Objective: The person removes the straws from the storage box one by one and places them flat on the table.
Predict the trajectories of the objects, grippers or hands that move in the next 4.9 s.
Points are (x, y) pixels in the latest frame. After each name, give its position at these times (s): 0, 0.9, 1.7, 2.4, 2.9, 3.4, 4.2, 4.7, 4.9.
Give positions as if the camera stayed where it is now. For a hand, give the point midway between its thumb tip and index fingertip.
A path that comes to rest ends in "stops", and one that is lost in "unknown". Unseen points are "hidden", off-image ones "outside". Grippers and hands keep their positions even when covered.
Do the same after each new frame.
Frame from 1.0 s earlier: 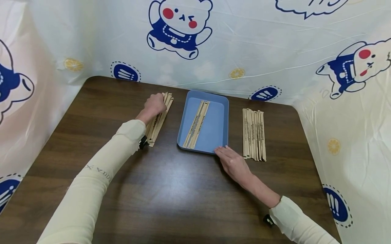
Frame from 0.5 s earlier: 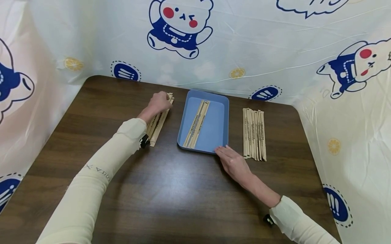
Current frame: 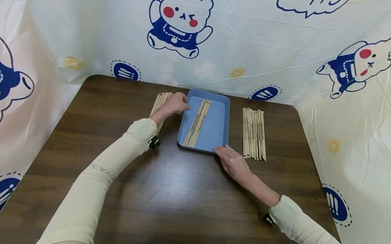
paper-wrapped straw: (194, 123) (194, 123) (194, 123) (193, 116) (173, 112) (157, 112) (154, 117) hidden hidden
left hand: (183, 105) (192, 111) (191, 113) (189, 108) (171, 102) (155, 103) (152, 106) (175, 104) (182, 106)

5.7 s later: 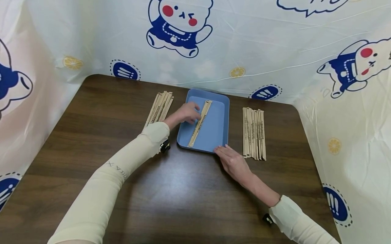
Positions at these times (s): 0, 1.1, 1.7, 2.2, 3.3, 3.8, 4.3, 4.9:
paper-wrapped straw: (199, 123) (197, 124) (195, 119) (185, 112) (151, 117) hidden hidden hidden
left hand: (194, 113) (191, 116) (192, 112) (182, 103) (152, 108) (154, 107) (180, 104) (195, 111)

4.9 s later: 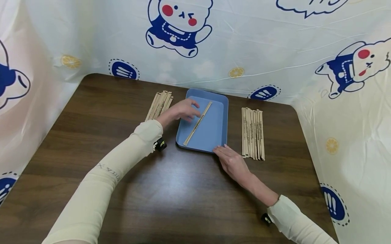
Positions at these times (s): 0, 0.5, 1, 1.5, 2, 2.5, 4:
paper-wrapped straw: (198, 123) (198, 124) (198, 123) (198, 122) (196, 119) (184, 112) (149, 118)
left hand: (194, 111) (195, 116) (197, 118) (196, 118) (194, 113) (182, 105) (153, 107)

